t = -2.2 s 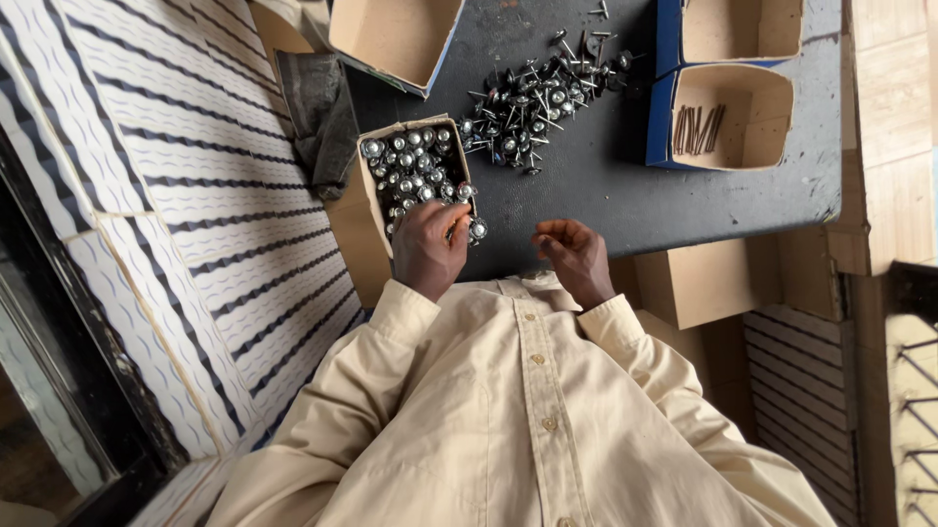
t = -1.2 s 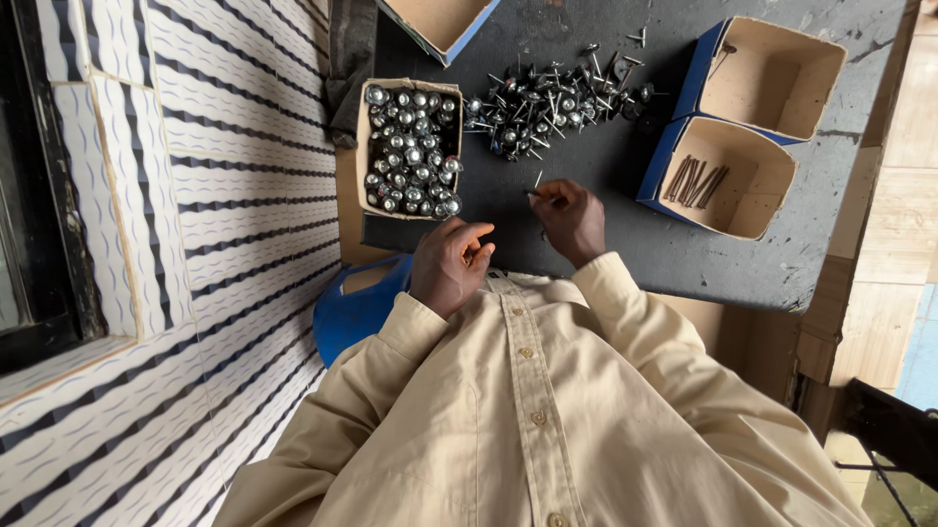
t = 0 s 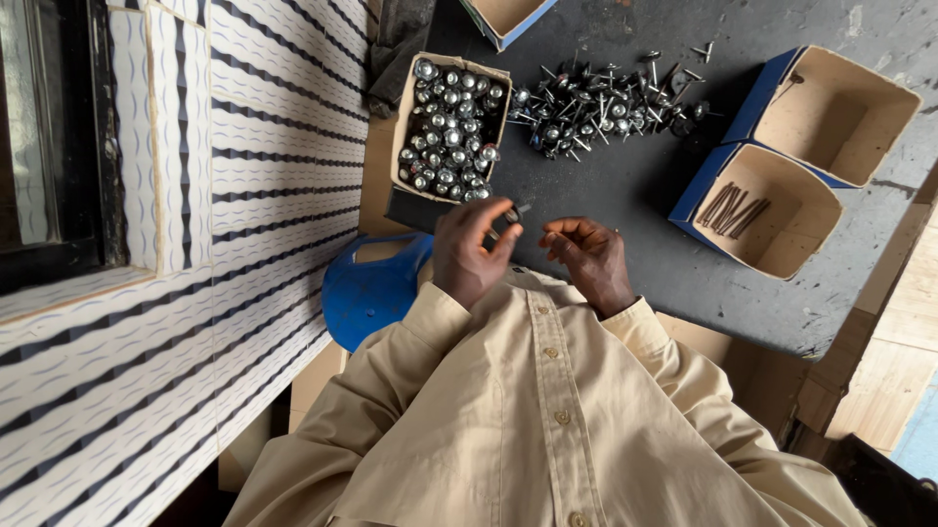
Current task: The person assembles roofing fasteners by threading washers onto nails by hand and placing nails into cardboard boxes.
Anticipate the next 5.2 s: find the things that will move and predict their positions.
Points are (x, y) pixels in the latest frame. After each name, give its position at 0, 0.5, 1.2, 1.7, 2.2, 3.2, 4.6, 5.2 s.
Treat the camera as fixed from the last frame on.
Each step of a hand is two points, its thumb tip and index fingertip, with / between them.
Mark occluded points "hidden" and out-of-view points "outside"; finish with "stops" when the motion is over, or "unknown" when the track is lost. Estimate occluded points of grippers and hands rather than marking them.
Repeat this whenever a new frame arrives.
roofing nail with washer: (513, 214) (455, 165) (460, 132) (470, 154) hidden hidden hidden hidden
roofing nail with washer: hidden hidden hidden hidden hidden (563, 197) (452, 103) (461, 103)
left hand: (520, 231)/(510, 204) (475, 181)/(468, 159) (480, 165)/(474, 148) (486, 182)/(488, 166) (504, 190)/(502, 176) (508, 241)/(476, 253) (461, 123)/(450, 94) (469, 130)/(473, 107)
right hand: (554, 237)/(550, 231) (543, 226)/(541, 221) (542, 235)/(543, 230) (551, 224)/(550, 220) (576, 188)/(583, 174) (572, 215)/(573, 213) (540, 237)/(544, 230) (536, 237)/(540, 233)

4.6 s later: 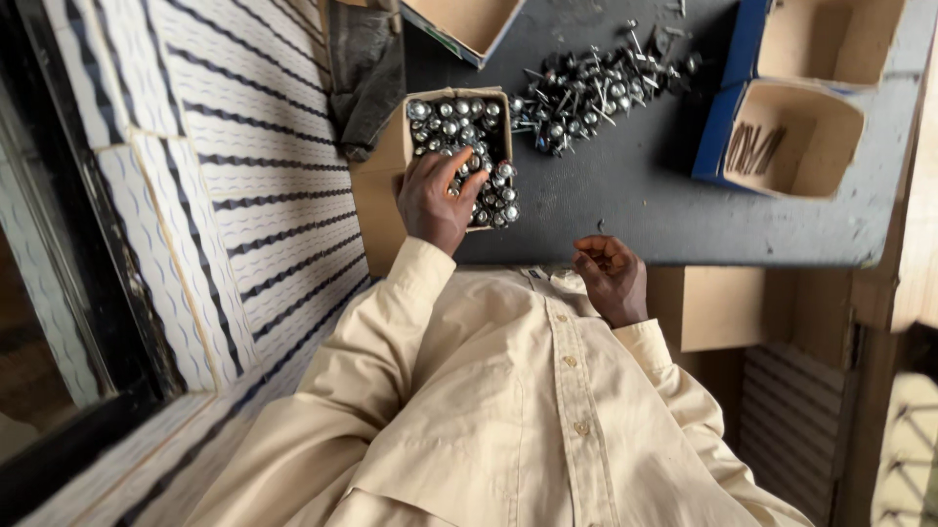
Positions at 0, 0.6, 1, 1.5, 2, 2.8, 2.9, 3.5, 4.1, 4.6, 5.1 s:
roofing nail with washer: hidden hidden hidden hidden (576, 148) (597, 204) (591, 215) (595, 220) (541, 206) (436, 181) (459, 170)
left hand: (485, 178)/(468, 155) (492, 181)/(490, 159) (494, 203)/(496, 190) (526, 235)/(528, 226) (527, 250)/(527, 238) (586, 228)/(581, 199) (597, 235)/(579, 195) (598, 232)/(592, 206) (550, 220)/(539, 194) (438, 197)/(422, 180) (463, 184)/(458, 163)
right hand: (581, 256)/(581, 247) (577, 257)/(578, 251) (587, 239)/(586, 233) (585, 164)/(588, 155) (582, 150)/(580, 155) (614, 222)/(611, 223) (612, 233)/(608, 230) (623, 233)/(623, 232) (606, 230)/(599, 221) (552, 222)/(546, 215) (547, 238)/(540, 228)

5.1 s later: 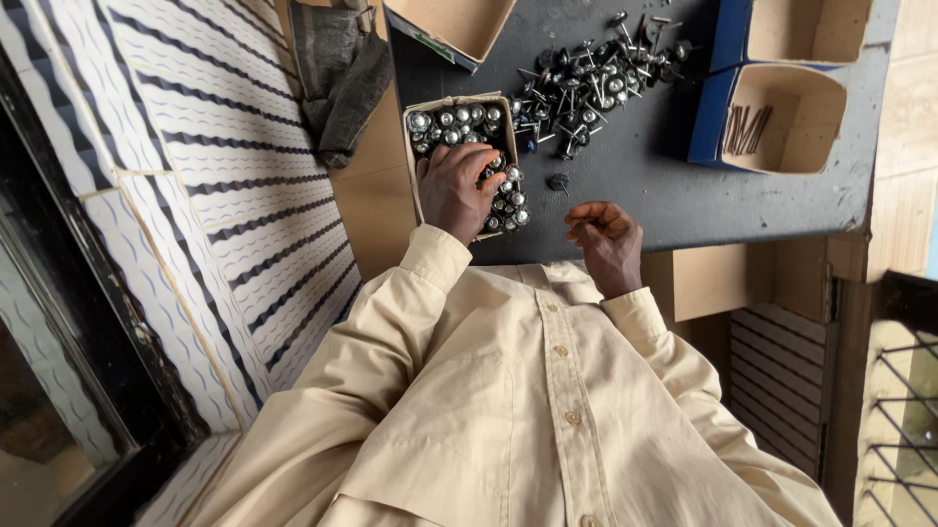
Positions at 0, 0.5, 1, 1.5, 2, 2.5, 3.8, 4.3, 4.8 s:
roofing nail with washer: (557, 183) (557, 183) (557, 183) (569, 198) (573, 239) (578, 237) (476, 186) (477, 194) (499, 193)
left hand: (500, 178)/(494, 155) (489, 183)/(487, 172) (514, 228)/(516, 218) (548, 235)/(550, 226) (588, 257)/(571, 222) (590, 255)/(574, 225) (491, 188)/(479, 176) (487, 197)/(477, 189) (507, 201)/(499, 194)
right hand: (583, 224)/(575, 215) (583, 211)/(579, 204) (593, 198)/(595, 183) (578, 194)/(578, 189) (589, 229)/(586, 226) (602, 223)/(597, 223) (588, 228)/(587, 224) (596, 215)/(595, 211) (601, 206)/(600, 203)

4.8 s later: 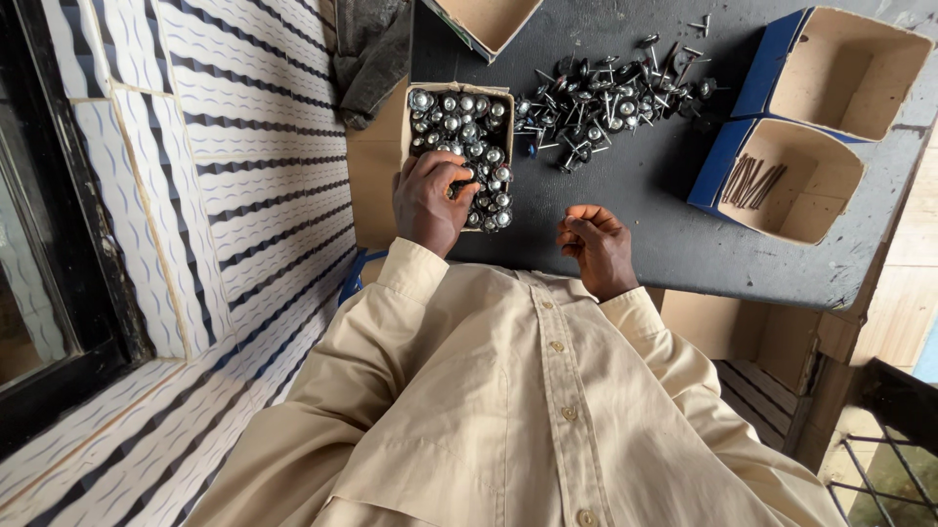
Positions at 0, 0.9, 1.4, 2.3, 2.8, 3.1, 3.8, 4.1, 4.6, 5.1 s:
roofing nail with washer: hidden hidden hidden (581, 154) (585, 169) (556, 216) (585, 269) (569, 261) (398, 236) (415, 233)
left hand: (474, 188)/(466, 178) (490, 153)/(470, 124) (481, 161)/(482, 148) (507, 245)/(508, 234) (505, 247)/(505, 235) (515, 239)/(517, 226) (592, 278)/(583, 253) (573, 276)/(566, 249) (405, 244)/(381, 225) (428, 247)/(423, 226)
right hand: (572, 217)/(571, 214) (590, 222)/(590, 220) (598, 224)/(597, 221) (578, 164)/(590, 148) (580, 174)/(586, 165) (564, 224)/(570, 212) (598, 275)/(599, 268) (606, 252)/(606, 248) (586, 224)/(587, 219) (543, 235)/(542, 229)

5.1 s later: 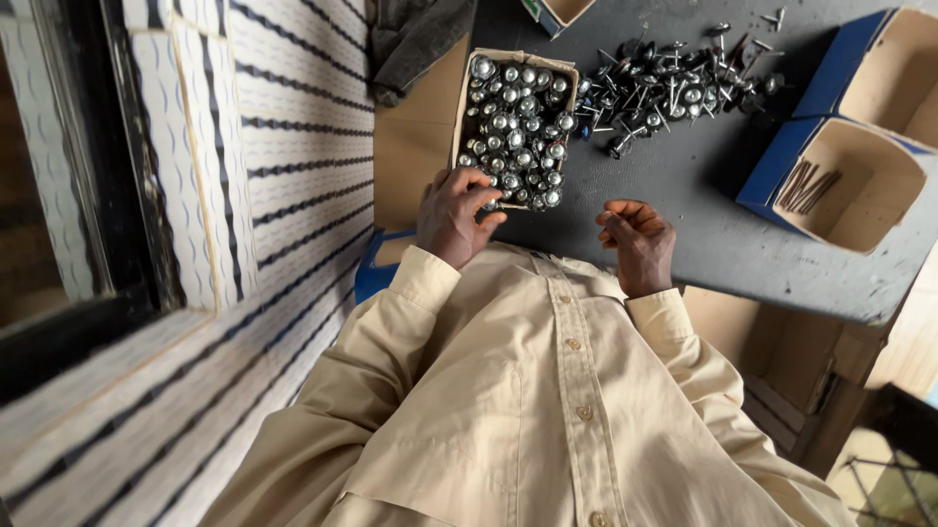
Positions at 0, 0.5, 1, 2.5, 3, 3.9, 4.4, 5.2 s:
roofing nail with washer: (620, 145) (620, 145) (620, 145) (574, 196) (515, 193) (515, 202) (527, 202) hidden
left hand: (500, 216)/(498, 194) (509, 202)/(510, 189) (563, 204)/(563, 198) (596, 212)/(590, 184) (535, 202)/(525, 182) (534, 211)/(529, 194) (537, 213)/(537, 196) (557, 226)/(553, 219)
right hand: (610, 214)/(609, 209) (618, 230)/(618, 225) (638, 173)/(652, 158) (624, 214)/(622, 219) (615, 207)/(613, 210) (609, 210)/(607, 210) (624, 202)/(623, 205) (645, 135)/(651, 137)

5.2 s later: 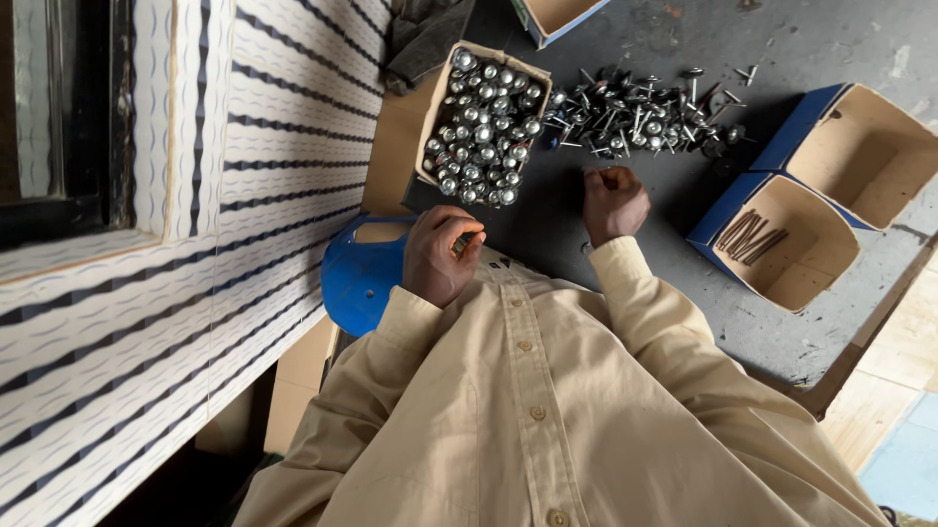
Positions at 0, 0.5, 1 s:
roofing nail with washer: (601, 173) (544, 216) (506, 197)
left hand: (481, 235)/(477, 227) (507, 238)/(506, 211) (518, 213)/(513, 179)
right hand: (592, 168)/(599, 173) (554, 215)/(550, 214) (557, 228)/(551, 221)

